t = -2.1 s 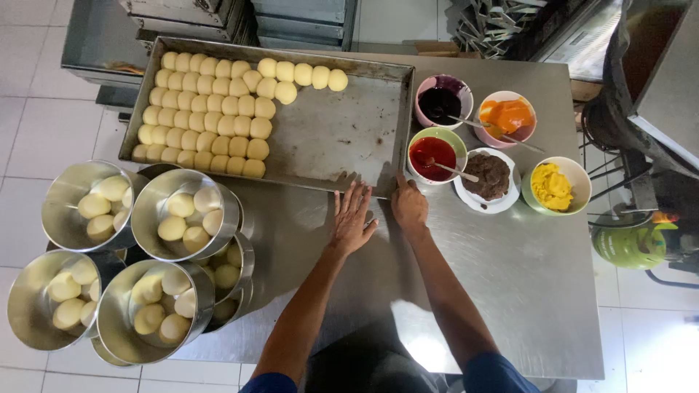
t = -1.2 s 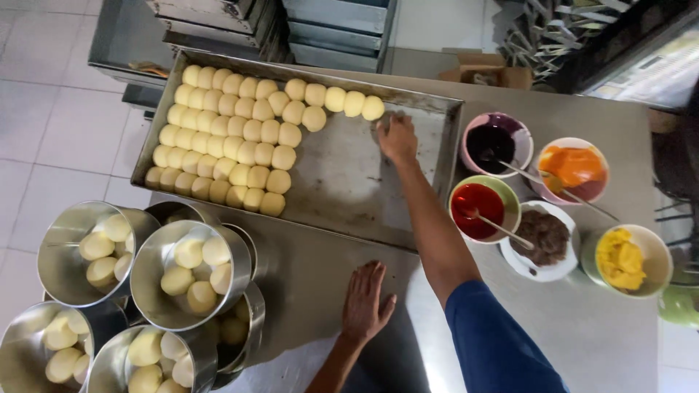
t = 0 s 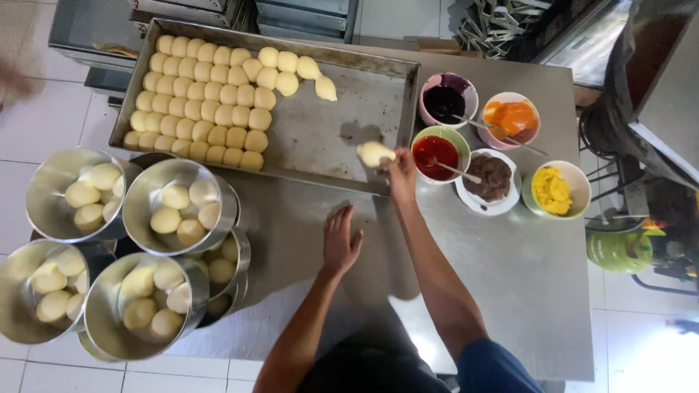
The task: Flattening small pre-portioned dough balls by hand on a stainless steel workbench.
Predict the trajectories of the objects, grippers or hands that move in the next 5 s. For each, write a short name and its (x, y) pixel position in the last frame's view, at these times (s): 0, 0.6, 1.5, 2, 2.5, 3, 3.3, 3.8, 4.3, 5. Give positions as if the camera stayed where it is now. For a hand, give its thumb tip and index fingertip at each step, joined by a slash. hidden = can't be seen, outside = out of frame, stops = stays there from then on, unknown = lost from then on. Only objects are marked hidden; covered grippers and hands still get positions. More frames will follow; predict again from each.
pale yellow dough ball: (374, 154) (349, 244) (337, 222) (344, 222) stops
pale yellow dough ball: (256, 141) (256, 141) (256, 141) (256, 141) (256, 141) (262, 141) (284, 139) (334, 224) (345, 262) (346, 240)
left hand: (362, 231)/(354, 206) (341, 236)/(341, 240) (330, 234)/(323, 212) (336, 232)/(327, 211) (312, 224)/(312, 214) (315, 230)/(311, 215) (309, 228)/(311, 215) (314, 226)/(326, 224) (326, 246)/(333, 258) (348, 269)/(342, 240)
right hand: (383, 156)/(392, 154) (349, 249)/(353, 234) (345, 246)/(339, 222) (351, 249)/(346, 225) (282, 166)/(284, 157) (256, 141)/(268, 138) (288, 138)/(300, 136) (334, 229)/(340, 221) (352, 266)/(354, 262) (348, 286)/(343, 256)

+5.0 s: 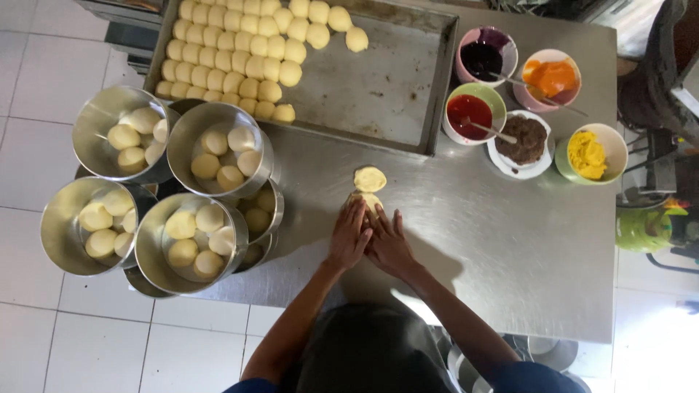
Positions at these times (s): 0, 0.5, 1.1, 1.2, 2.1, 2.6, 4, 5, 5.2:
pale yellow dough ball: (356, 39) (356, 39) (365, 43) (363, 41) (375, 133) (368, 236) stops
pale yellow dough ball: (284, 112) (284, 112) (284, 112) (284, 112) (284, 112) (284, 112) (284, 112) (333, 109) (371, 113)
left hand: (370, 229)/(364, 202) (369, 232)/(362, 205) (366, 224)/(356, 198) (366, 224)/(356, 198) (353, 218)/(342, 198) (366, 227)/(362, 233) (341, 235)/(334, 219) (335, 235)/(330, 219) (333, 232)/(334, 219)
right hand: (367, 249)/(364, 219) (376, 121)/(378, 105) (371, 55)/(382, 42) (367, 43)/(375, 38) (374, 142)/(389, 134) (365, 239)/(367, 237) (325, 130)/(331, 134) (340, 109)/(349, 98) (371, 116)/(381, 101)

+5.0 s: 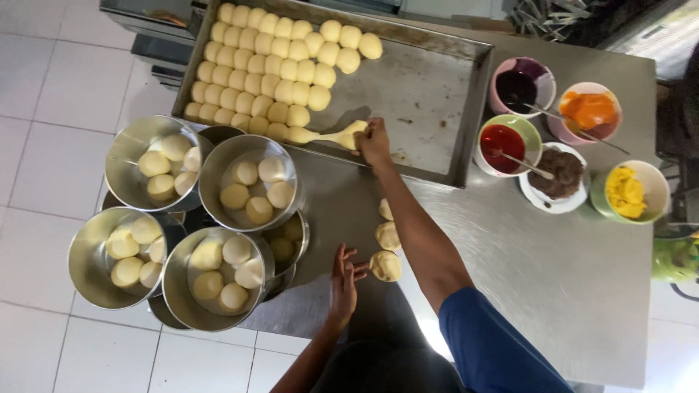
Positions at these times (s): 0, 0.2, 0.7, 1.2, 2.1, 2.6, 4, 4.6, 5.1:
pale yellow dough ball: (351, 135) (388, 141) (371, 287) (381, 301) stops
pale yellow dough ball: (318, 98) (318, 98) (318, 98) (318, 98) (318, 98) (318, 98) (386, 167) (374, 325) (382, 318)
left hand: (349, 264)/(344, 246) (347, 261)/(348, 246) (359, 273)/(361, 283) (346, 293)/(361, 284) (363, 304)/(362, 269) (367, 309)/(363, 279) (348, 288)/(344, 263) (377, 307)/(373, 307) (372, 360)/(383, 337)
right hand: (357, 134)/(367, 124) (389, 143)/(399, 128) (374, 295)/(377, 273) (387, 314)/(383, 297) (387, 267)/(386, 250) (348, 134)/(353, 127) (393, 169)/(404, 163) (378, 331)/(379, 324) (387, 371)/(378, 339)

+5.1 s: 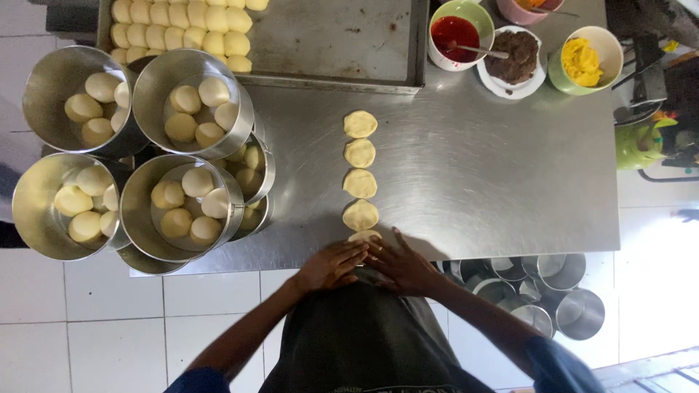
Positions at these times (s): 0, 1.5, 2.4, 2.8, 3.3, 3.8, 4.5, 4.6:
pale yellow dough ball: (364, 240) (366, 258) stops
pale yellow dough ball: outside outside outside outside (365, 119) (399, 162) (408, 123) (407, 125)
left hand: (359, 278)/(367, 255) (338, 204)/(324, 177) (335, 202)/(318, 175) (335, 204)/(318, 177) (324, 178)/(311, 161) (397, 152)/(387, 156) (424, 150)/(413, 121) (424, 153)/(410, 123)
right hand: (375, 285)/(363, 258) (319, 95)/(317, 86) outside outside (366, 130)/(367, 109) (392, 174)/(392, 165) (400, 168)/(399, 139) (400, 173)/(399, 143)

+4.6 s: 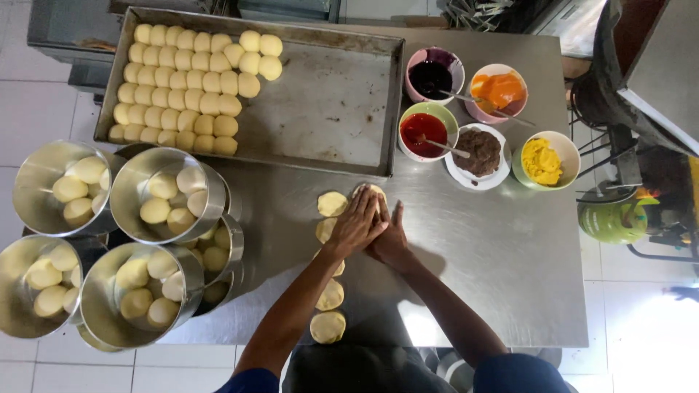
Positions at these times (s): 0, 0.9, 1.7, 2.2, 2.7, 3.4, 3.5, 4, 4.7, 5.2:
rectangular metal baking tray: (251, 93) (255, 96) (286, 76) (364, 79) (412, 64) (437, 53) (439, 52) (459, 100) (443, 135) (387, 91)
left hand: (386, 224)/(374, 195) (317, 161)/(307, 169) (342, 139)/(324, 144) (381, 136)/(379, 146) (282, 146)/(292, 150) (331, 168)/(336, 169) (341, 172)/(344, 171) (276, 179)/(291, 165) (331, 241)/(344, 231) (324, 222)/(320, 207)
right hand: (362, 243)/(364, 213) (390, 169)/(396, 169) (437, 147)/(443, 158) (442, 143)/(457, 154) (514, 107)/(519, 116) (407, 125)/(445, 124) (419, 124)/(456, 121) (534, 134)/(521, 121) (571, 112)/(551, 110) (508, 239)/(479, 236)

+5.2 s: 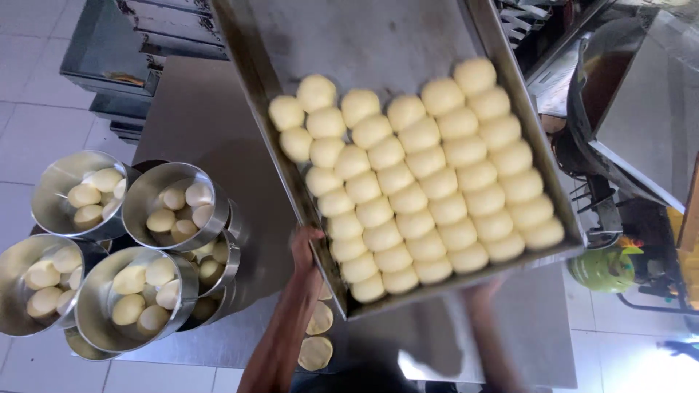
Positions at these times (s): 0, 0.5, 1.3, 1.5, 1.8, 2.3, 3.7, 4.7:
rectangular metal baking tray: (384, 109) (303, 63) (245, 83) (244, 85) (242, 86) (235, 87) (262, 91) (262, 91)
pale yellow dough ball: (317, 93) (317, 93) (317, 93) (317, 93) (317, 93) (317, 93) (259, 123) (252, 46)
left hand: (322, 229)/(318, 215) (312, 165)/(307, 152) (307, 149)/(288, 146) (308, 150)/(286, 150) (312, 151)/(291, 154) (314, 153)/(295, 165) (257, 122)/(238, 124) (236, 32)/(231, 45)
right hand: (496, 249)/(467, 246) (373, 193)/(413, 159) (363, 135)/(376, 120) (364, 134)/(374, 119) (369, 138)/(370, 129) (378, 154)/(375, 161) (407, 264)/(402, 258) (394, 243)/(390, 240)

